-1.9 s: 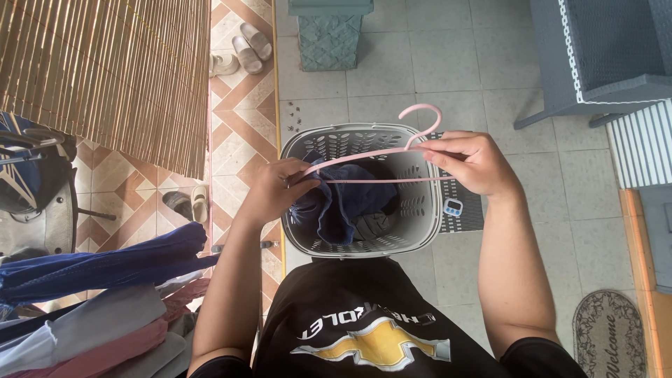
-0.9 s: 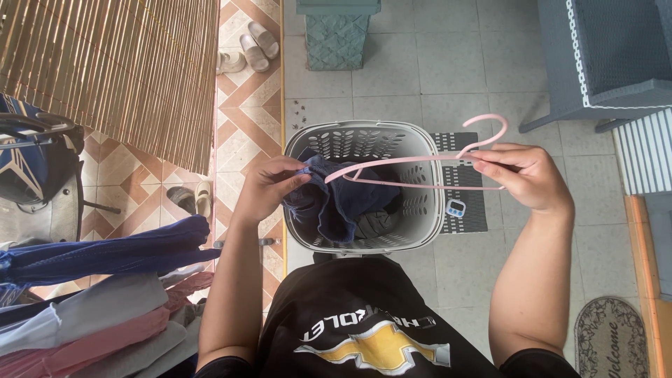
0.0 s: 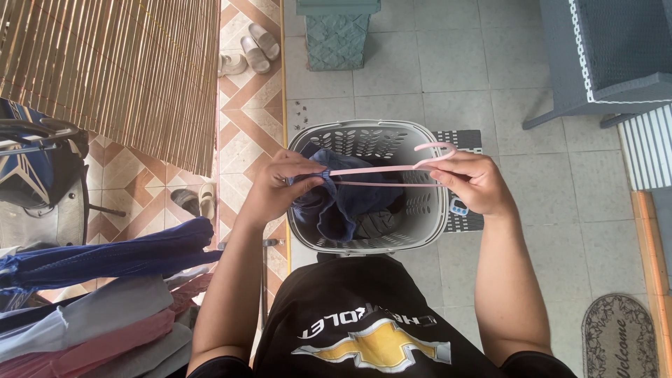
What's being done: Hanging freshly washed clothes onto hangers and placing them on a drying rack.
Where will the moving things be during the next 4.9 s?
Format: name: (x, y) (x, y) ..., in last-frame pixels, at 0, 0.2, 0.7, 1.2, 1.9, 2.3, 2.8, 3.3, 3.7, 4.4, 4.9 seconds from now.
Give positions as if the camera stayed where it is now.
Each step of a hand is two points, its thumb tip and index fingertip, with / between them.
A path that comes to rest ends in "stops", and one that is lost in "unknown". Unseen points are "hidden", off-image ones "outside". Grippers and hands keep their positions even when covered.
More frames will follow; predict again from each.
pink plastic hanger: (404, 170) (396, 174) (394, 159) (400, 163) (353, 131) (359, 149) (358, 152) (341, 105) (350, 137) (413, 157) (432, 164)
navy blue shorts: (341, 197) (344, 196) (344, 197) (347, 189) (354, 186) (356, 189) (361, 189) (356, 163) (355, 176) (341, 193) (345, 183)
left hand: (320, 184)/(323, 167) (333, 188)/(338, 174) (336, 175)/(336, 162) (331, 179)/(331, 167) (290, 170)/(288, 158) (291, 179)/(293, 168) (290, 180)/(291, 169) (266, 146)/(267, 134) (291, 173)/(291, 164) (324, 163)/(326, 153) (323, 151)/(323, 143)
right hand: (432, 176)/(425, 166) (422, 177)/(414, 169) (417, 156)/(415, 146) (348, 234)/(350, 210) (421, 181)/(433, 174) (431, 174)/(436, 164) (446, 167)/(463, 149) (448, 114)/(467, 94) (424, 149)/(434, 127) (443, 160)/(440, 156) (465, 170)/(464, 164)

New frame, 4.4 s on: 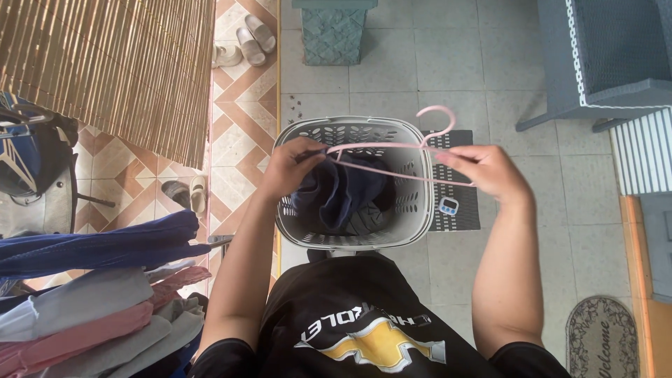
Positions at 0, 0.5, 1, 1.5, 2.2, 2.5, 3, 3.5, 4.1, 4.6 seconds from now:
pink plastic hanger: (412, 158) (430, 165) (398, 191) (392, 193) (394, 177) (383, 182) (391, 168) (376, 157) (363, 150) (355, 153)
navy blue shorts: (338, 191) (342, 181) (344, 160) stops
grey patterned shorts: (364, 218) (364, 218) (364, 218) (382, 195) (382, 174) (376, 180) (387, 21) (372, 116) (348, 152) (344, 169)
left hand: (322, 160)/(324, 149) (321, 148)/(322, 140) (332, 218)/(333, 217) (340, 227)/(337, 225) (345, 218)/(345, 219) (340, 222)/(341, 222) (342, 195)/(342, 192) (328, 162)/(329, 160) (339, 163)/(341, 159) (352, 227)/(348, 204)
right hand: (442, 162)/(439, 158) (463, 173)/(462, 167) (421, 193)/(420, 190) (417, 200)/(411, 198) (415, 187)/(408, 182) (406, 191)/(402, 186) (413, 188)/(415, 184) (378, 206)/(386, 187) (348, 202)/(365, 186) (362, 182)/(366, 185)

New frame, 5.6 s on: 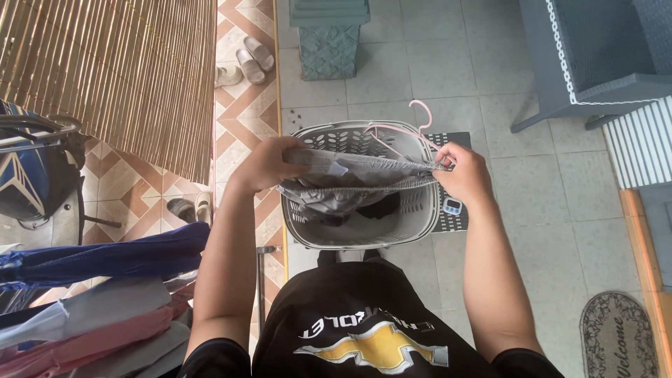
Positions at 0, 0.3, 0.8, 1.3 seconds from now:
pink plastic hanger: (412, 136) (405, 143) (422, 137) (416, 122)
grey patterned shorts: (352, 181) (357, 176) (375, 182) (368, 175)
left hand: (306, 171)/(308, 152) (285, 139)/(278, 128) (311, 166)/(309, 149) (291, 133)/(288, 134)
right hand: (437, 170)/(444, 157) (443, 179)/(442, 174) (452, 161)/(441, 156) (438, 164)/(448, 167)

